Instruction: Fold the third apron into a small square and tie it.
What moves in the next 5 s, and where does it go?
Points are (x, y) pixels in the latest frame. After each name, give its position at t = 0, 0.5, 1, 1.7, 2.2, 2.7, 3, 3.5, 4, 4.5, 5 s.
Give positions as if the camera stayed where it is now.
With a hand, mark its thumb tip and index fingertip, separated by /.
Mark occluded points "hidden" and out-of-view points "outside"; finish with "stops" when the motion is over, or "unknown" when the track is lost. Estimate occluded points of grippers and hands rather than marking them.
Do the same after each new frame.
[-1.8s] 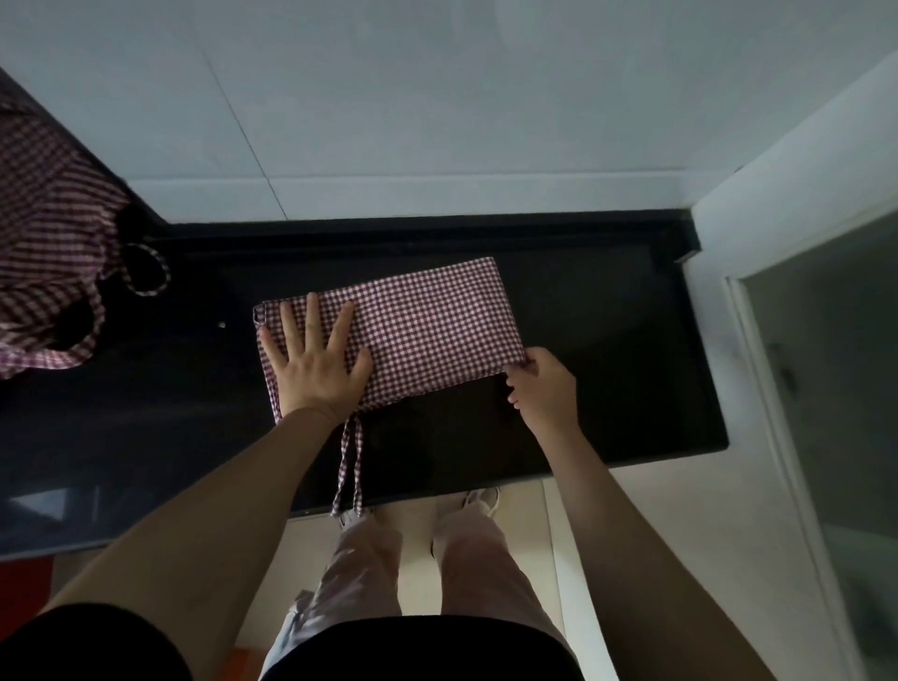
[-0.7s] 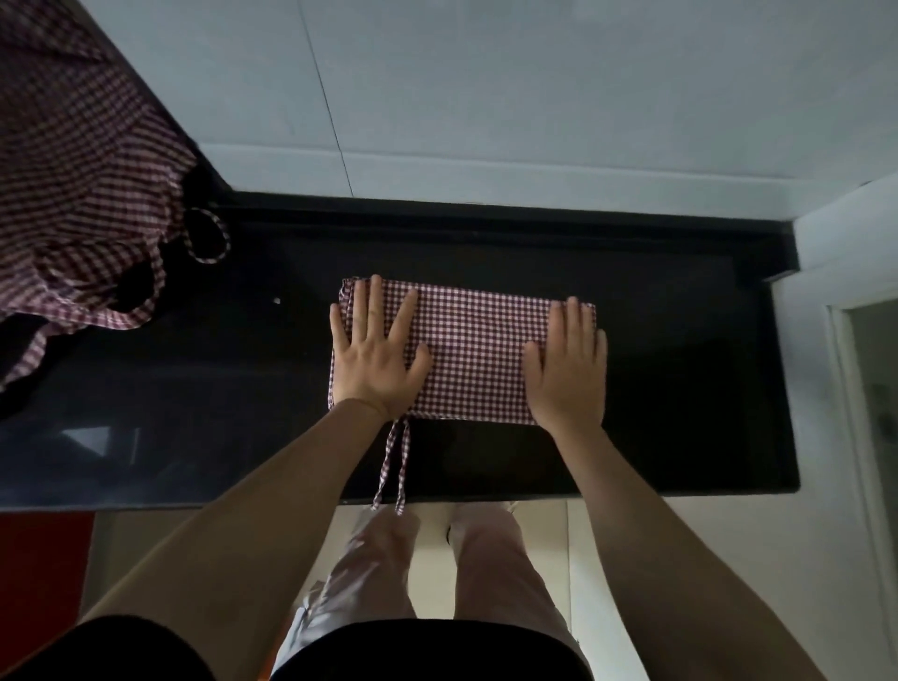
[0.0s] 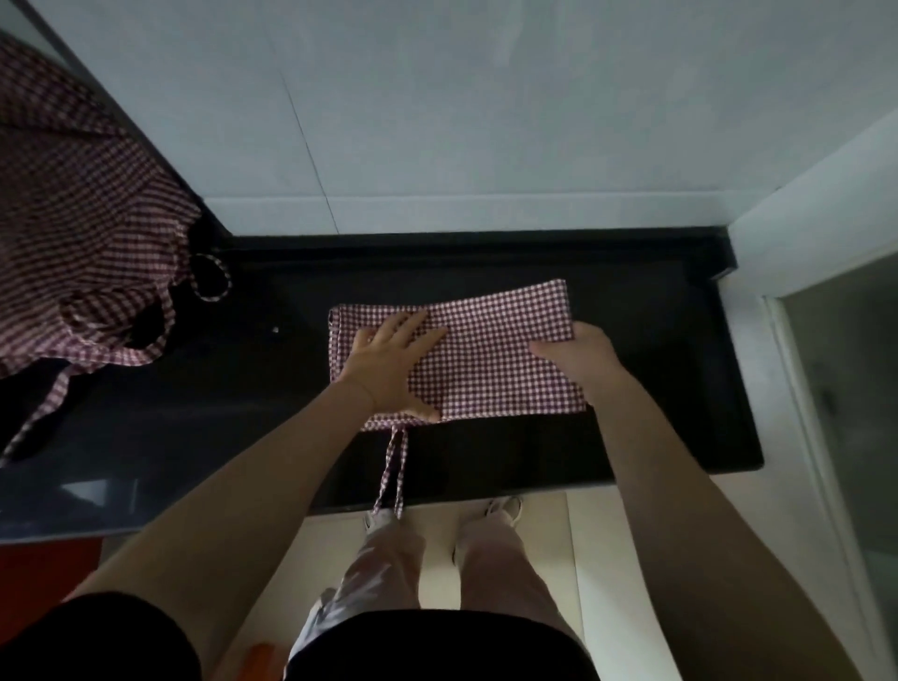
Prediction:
small-check red and white gingham apron: (460, 357) (431, 361) (411, 361) (412, 367) (410, 362) (405, 357) (404, 360) (412, 371) (448, 284) (444, 372) (446, 365)
left hand: (440, 415)/(442, 322) (435, 380)/(416, 321) (375, 411)/(364, 361) (413, 366)/(406, 324) (425, 373)/(409, 324) (434, 390)/(406, 325) (434, 385)/(413, 329) (422, 382)/(402, 329) (415, 319)/(437, 285) (412, 394)/(410, 386) (406, 336)/(399, 368)
right hand: (530, 346)/(537, 337) (464, 336)/(478, 297) (359, 375)/(374, 341) (477, 373)/(475, 355) (468, 394)/(474, 404) (401, 361)/(404, 327) (430, 328)/(458, 298) (412, 373)/(455, 359) (452, 325)/(445, 304) (473, 407)/(488, 370) (477, 359)/(497, 359)

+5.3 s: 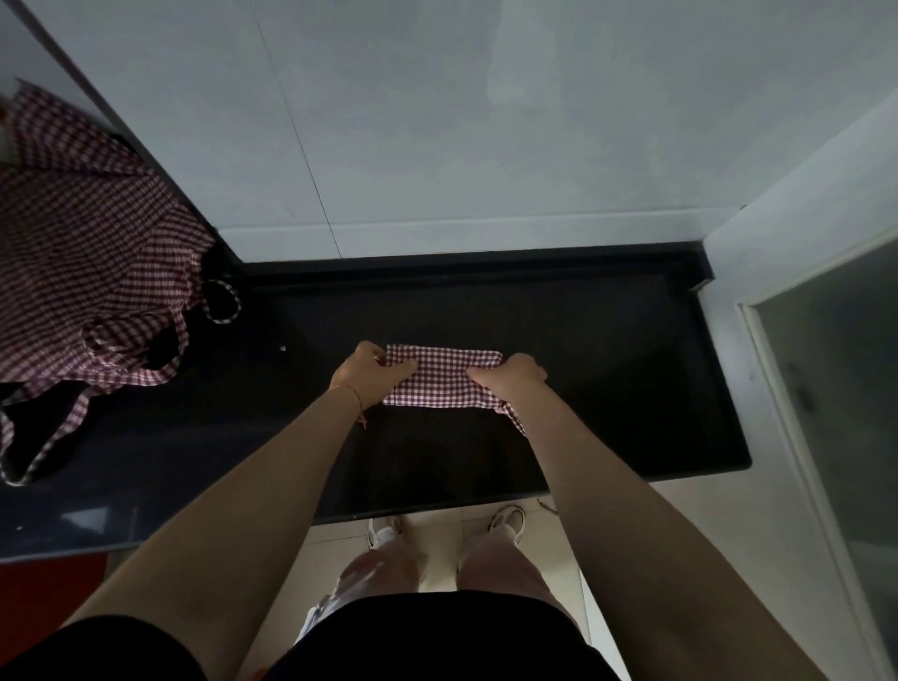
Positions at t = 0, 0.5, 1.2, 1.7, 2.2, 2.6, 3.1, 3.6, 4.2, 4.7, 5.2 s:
small-check red and white gingham apron: (442, 378) (450, 369) (438, 120) (437, 55) (437, 53) (460, 83) (513, 224) (474, 67) (485, 106) (499, 271) (539, 286)
left hand: (411, 361)/(388, 359) (413, 378)/(395, 328) (436, 58)/(422, 95) outside/(439, 47) (400, 8)/(437, 57) (453, 21)/(419, 68) (515, 186)/(541, 128) outside (469, 14)/(519, 83) (512, 220)/(546, 212) (547, 227)/(626, 204)
right hand: (469, 368)/(510, 364) (464, 363)/(466, 346) (610, 32)/(579, 70) outside outside (533, 151)/(522, 180) (545, 54)/(547, 110) (644, 62)/(592, 130) (535, 191)/(581, 249) (697, 76)/(653, 58) (461, 324)/(486, 333)

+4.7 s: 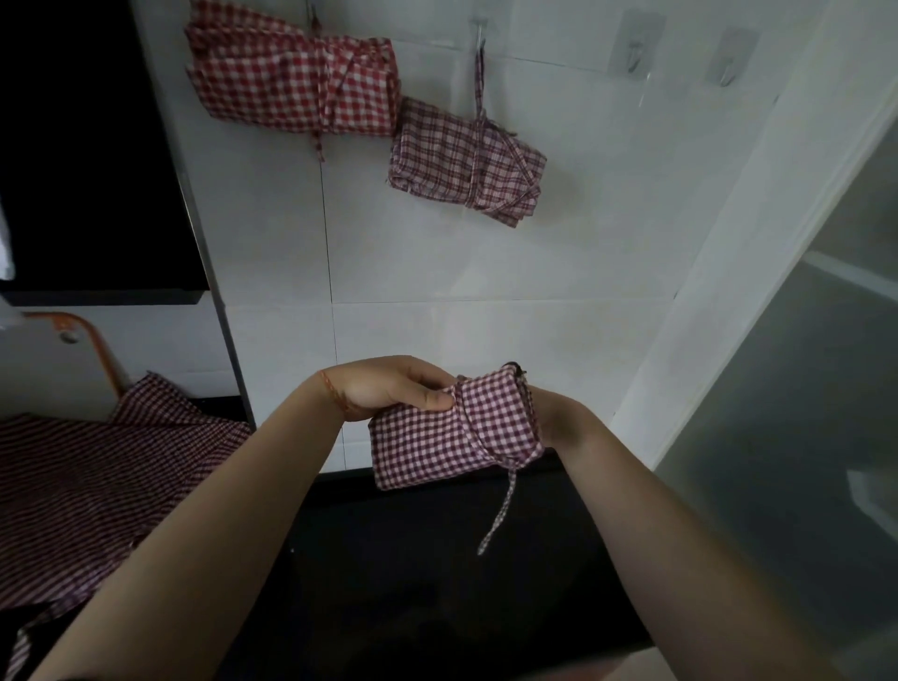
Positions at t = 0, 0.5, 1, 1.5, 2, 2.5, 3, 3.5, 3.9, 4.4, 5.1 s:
small-check red and white gingham apron: (455, 430) (471, 431) (456, 464) (462, 459) (446, 421) (453, 465) (433, 446) (422, 401) (439, 393) (432, 453) (428, 552)
left hand: (455, 401)/(469, 402) (464, 400)/(492, 393) (469, 435)/(477, 422) (470, 436)/(483, 424) (444, 402)/(454, 394) (468, 444)/(477, 430) (444, 418)/(436, 409) (409, 390)/(421, 386) (429, 393)/(447, 387) (418, 434)/(410, 426) (409, 537)/(406, 520)
right hand: (512, 355)/(502, 348) (439, 460)/(453, 469) (447, 367)/(471, 385) (450, 357)/(454, 380) (507, 405)/(502, 406) (450, 402)/(448, 425) (458, 328)/(449, 343) (460, 416)/(460, 417) (455, 407)/(439, 397) (464, 445)/(460, 452) (453, 551)/(453, 569)

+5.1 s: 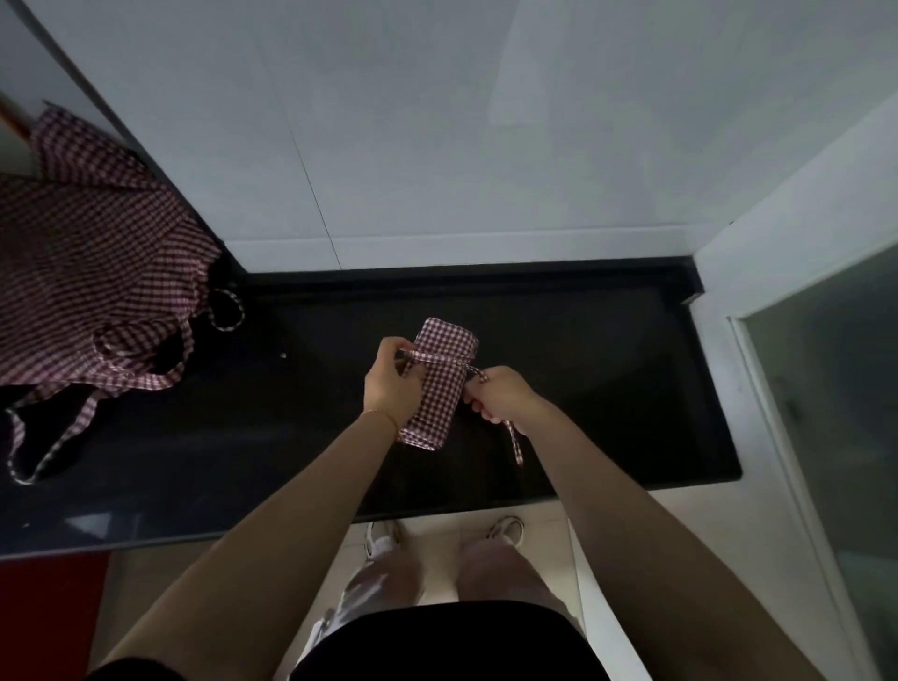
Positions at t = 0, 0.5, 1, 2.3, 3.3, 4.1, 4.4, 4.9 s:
left hand: (416, 364)/(413, 344) (439, 354)/(440, 344) (448, 357)/(451, 354) (451, 343)/(455, 354) (451, 343)/(455, 353) (447, 349)/(449, 352) (443, 350)/(447, 353) (443, 354)/(443, 359)
right hand: (467, 383)/(466, 401) (466, 375)/(468, 388) (461, 357)/(459, 360) (457, 364)/(452, 366) (462, 372)/(459, 368) (448, 354)/(451, 353) (456, 371)/(452, 371) (449, 356)/(444, 365)

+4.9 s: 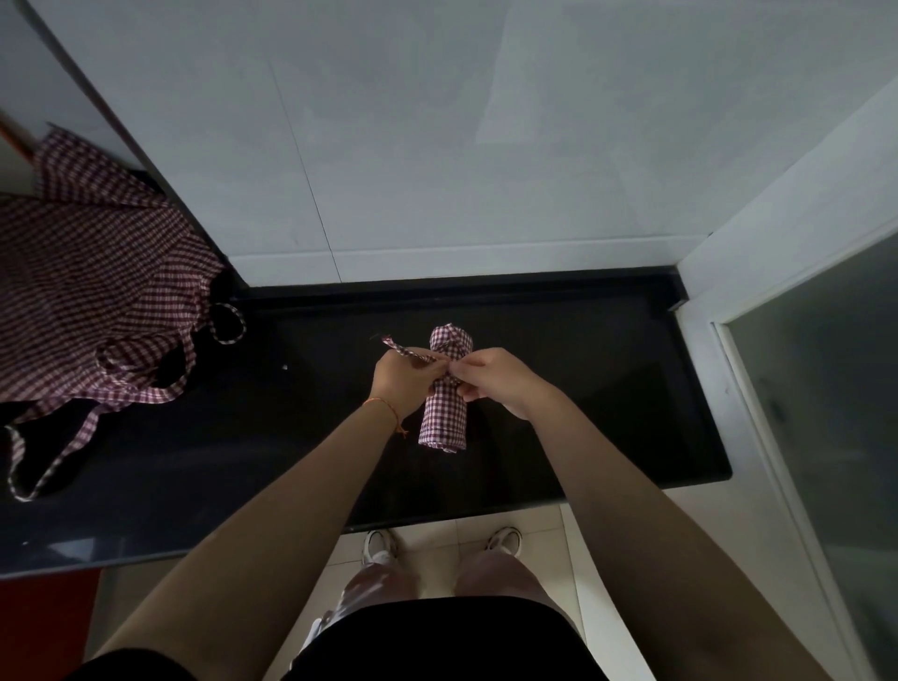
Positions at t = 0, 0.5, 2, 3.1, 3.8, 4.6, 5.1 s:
left hand: (443, 363)/(443, 369) (441, 370)/(447, 368) (439, 355)/(438, 359) (403, 371)/(404, 372) (431, 393)/(427, 390) (412, 369)/(388, 336) (428, 364)/(427, 373)
right hand: (450, 365)/(445, 374) (449, 387)/(445, 384) (445, 381)/(441, 376) (475, 386)/(472, 380) (461, 388)/(458, 386) (460, 379)/(457, 380) (457, 380)/(454, 378)

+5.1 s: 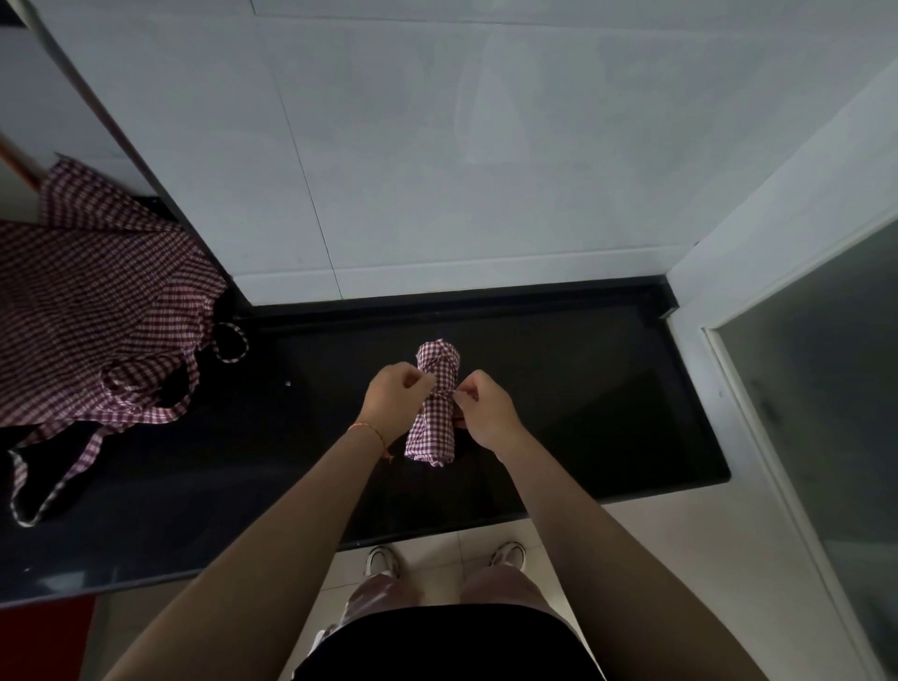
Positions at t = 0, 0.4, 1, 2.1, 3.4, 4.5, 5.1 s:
small-check red and white gingham apron: (434, 403) (432, 401) (428, 408) (419, 415) (425, 415) (440, 424) (445, 414)
left hand: (430, 375)/(429, 384) (417, 371)/(421, 388) (439, 382)/(447, 389) (421, 383)/(432, 393) (431, 384)/(426, 386) (441, 401)/(436, 396) (426, 400)/(421, 406)
right hand: (458, 390)/(455, 389) (460, 387)/(456, 386) (448, 386)/(445, 384) (428, 382)/(418, 374) (431, 390)/(428, 383) (443, 395)/(442, 397) (457, 395)/(455, 391)

